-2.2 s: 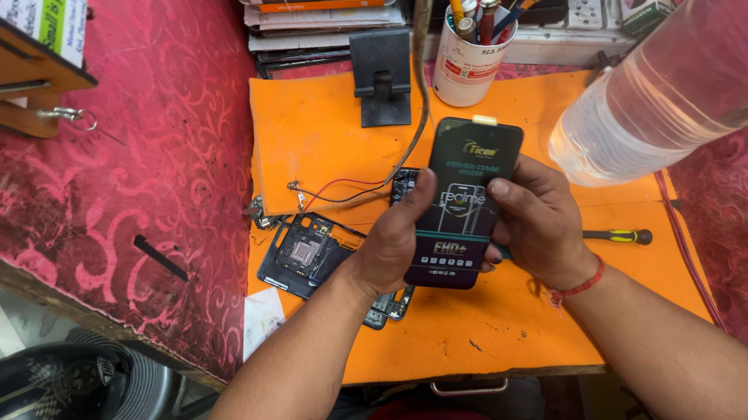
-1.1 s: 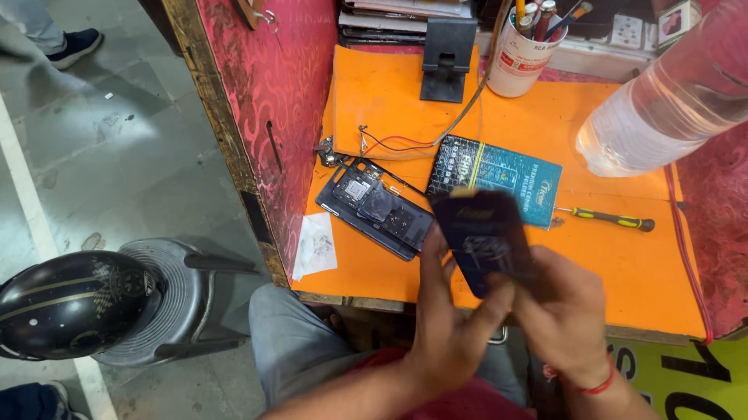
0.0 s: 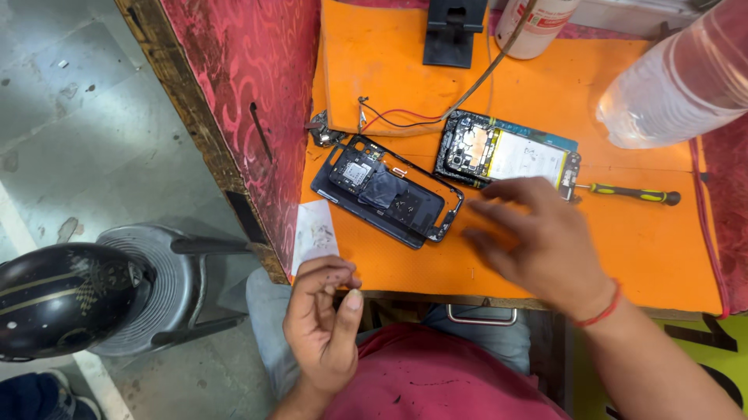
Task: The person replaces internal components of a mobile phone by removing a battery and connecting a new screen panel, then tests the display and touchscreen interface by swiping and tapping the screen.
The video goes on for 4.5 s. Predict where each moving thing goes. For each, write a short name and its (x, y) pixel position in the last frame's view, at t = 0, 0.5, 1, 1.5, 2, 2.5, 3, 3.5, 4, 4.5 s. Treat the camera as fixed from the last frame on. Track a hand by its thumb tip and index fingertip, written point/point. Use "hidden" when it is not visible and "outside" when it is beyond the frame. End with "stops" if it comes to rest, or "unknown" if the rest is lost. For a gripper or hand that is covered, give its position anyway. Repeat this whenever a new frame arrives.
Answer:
black phone mid-frame: (395, 189) (399, 189) (406, 199) (437, 197) (441, 207) (445, 209) (465, 216) (568, 194) (561, 208) (439, 208)
left hand: (355, 296)/(343, 274) (362, 258)/(349, 238) (345, 234)/(333, 209) (366, 190)/(362, 162) (378, 184)/(378, 164) (375, 184)/(380, 168) (399, 199)/(403, 175) (472, 161)/(463, 141) (447, 180)/(447, 165) (356, 236)/(341, 207)
right hand: (474, 234)/(474, 204) (447, 239)/(447, 229) (468, 244)/(472, 235) (521, 212)/(509, 203) (516, 202)/(510, 195) (514, 206)/(507, 201) (481, 289)/(497, 224) (565, 242)/(621, 165) (564, 262)/(637, 172) (458, 249)/(490, 160)

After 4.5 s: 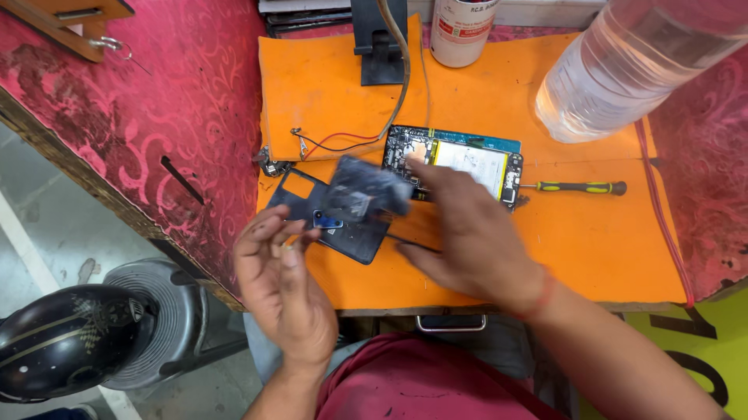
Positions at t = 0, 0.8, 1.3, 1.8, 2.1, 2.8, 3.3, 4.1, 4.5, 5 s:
smartphone with exposed battery and new screen: (458, 165) (446, 163) (464, 147) (340, 234) (322, 237) (367, 225) (432, 164) (450, 161) (446, 162) (434, 164)
black phone mid-frame: (403, 208) (385, 208) (385, 208) (385, 208) (383, 217) (494, 191) (467, 214) (481, 205) (494, 194) (467, 173)
left hand: (295, 248)/(280, 222) (265, 294)/(266, 279) (327, 295)/(327, 274) (339, 229)/(351, 184) (316, 242)/(338, 193) (364, 219)/(388, 184) (441, 159)/(459, 126) (449, 134)/(474, 126) (386, 124)/(475, 117) (388, 124)/(474, 117)
right hand: (406, 248)/(418, 161) (466, 204)/(463, 124) (472, 202)/(472, 128) (404, 258)/(416, 165) (404, 254)/(408, 178) (500, 254)/(537, 173) (483, 279)/(503, 216) (482, 243)/(486, 186) (491, 222)/(492, 170) (454, 188)/(453, 139)

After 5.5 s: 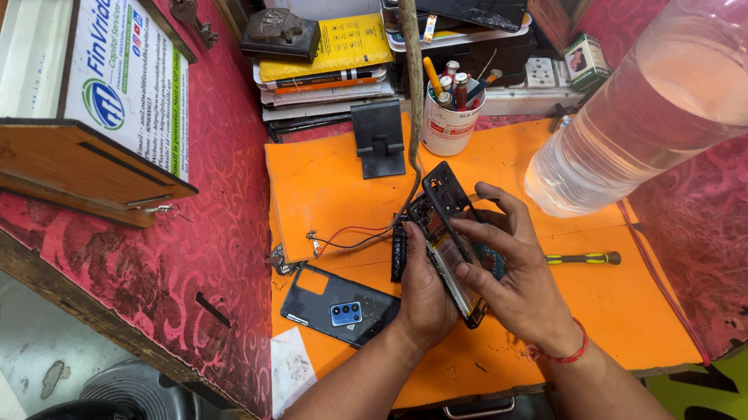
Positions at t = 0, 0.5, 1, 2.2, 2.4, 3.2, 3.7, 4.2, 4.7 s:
right hand: (455, 269)/(452, 224) (454, 272)/(450, 229) (462, 282)/(451, 238) (452, 272)/(451, 230) (453, 272)/(452, 228) (452, 269)/(452, 228) (452, 268)/(450, 228) (451, 279)/(445, 239) (458, 278)/(452, 235)

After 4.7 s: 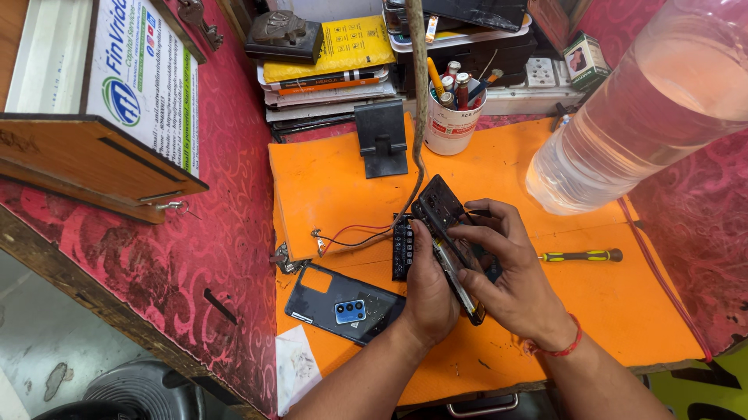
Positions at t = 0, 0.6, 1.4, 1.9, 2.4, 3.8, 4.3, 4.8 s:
left hand: (409, 222)/(471, 213) (406, 223)/(470, 213) (408, 222)/(469, 209) (405, 221)/(467, 208) (406, 221)/(467, 209) (405, 221)/(467, 209) (409, 224)/(471, 215) (421, 234)/(474, 224)
right hand: (458, 277)/(452, 234) (455, 271)/(451, 233) (452, 261)/(451, 225) (447, 268)/(447, 234) (447, 271)/(446, 235) (452, 271)/(447, 234) (454, 271)/(447, 236) (463, 273)/(452, 237)

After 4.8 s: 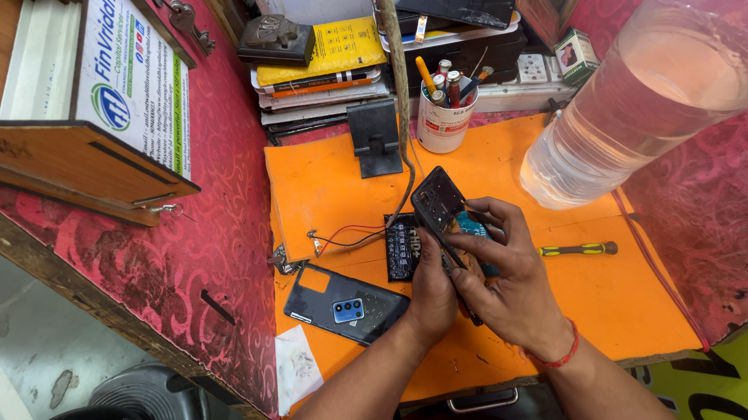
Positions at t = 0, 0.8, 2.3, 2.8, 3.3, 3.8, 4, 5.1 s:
smartphone with exposed battery and new screen: (450, 262) (451, 242) (445, 245) (449, 248) stops
left hand: (417, 233)/(470, 223) (405, 218)/(461, 199) (430, 244)/(457, 191) (434, 246)/(467, 197) (435, 242)/(466, 198) (434, 242)/(461, 199) (434, 243)/(459, 198) (435, 242)/(471, 200)
right hand: (459, 271)/(447, 236) (444, 285)/(476, 230) (489, 263)/(483, 244) (489, 269)/(474, 235) (491, 262)/(482, 226) (490, 266)/(479, 244) (489, 263)/(480, 247) (490, 263)/(485, 236)

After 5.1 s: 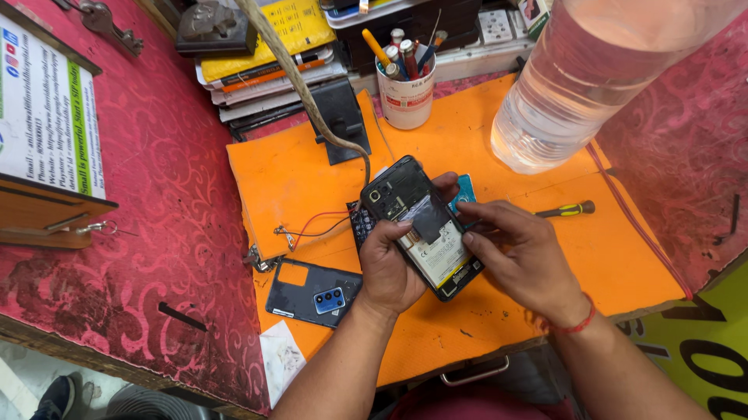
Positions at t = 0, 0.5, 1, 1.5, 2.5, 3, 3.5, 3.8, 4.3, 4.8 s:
smartphone with exposed battery and new screen: (423, 229) (429, 232) (416, 224) (462, 275) (453, 265) (442, 259) (452, 257) (438, 245) (431, 226) (420, 235)
black phone mid-frame: (423, 226) (429, 230) (416, 223) (461, 271) (453, 262) (442, 257) hidden hidden hidden hidden
left hand: (403, 223)/(439, 176) (407, 227)/(448, 183) (392, 217)/(424, 168) (438, 253)/(485, 224) (414, 234)/(428, 221) (382, 232)/(386, 202) (436, 244)/(420, 235) (443, 231)/(422, 216) (370, 208)/(445, 192) (369, 205)/(443, 201)
right hand: (466, 238)/(458, 210) (467, 236)/(461, 212) (472, 260)/(452, 254) (514, 211)/(481, 205) (477, 238)/(461, 224) (470, 259)/(447, 233) (514, 229)/(452, 239) (473, 269)/(461, 237) (462, 253)/(448, 224) (449, 312)/(451, 269)

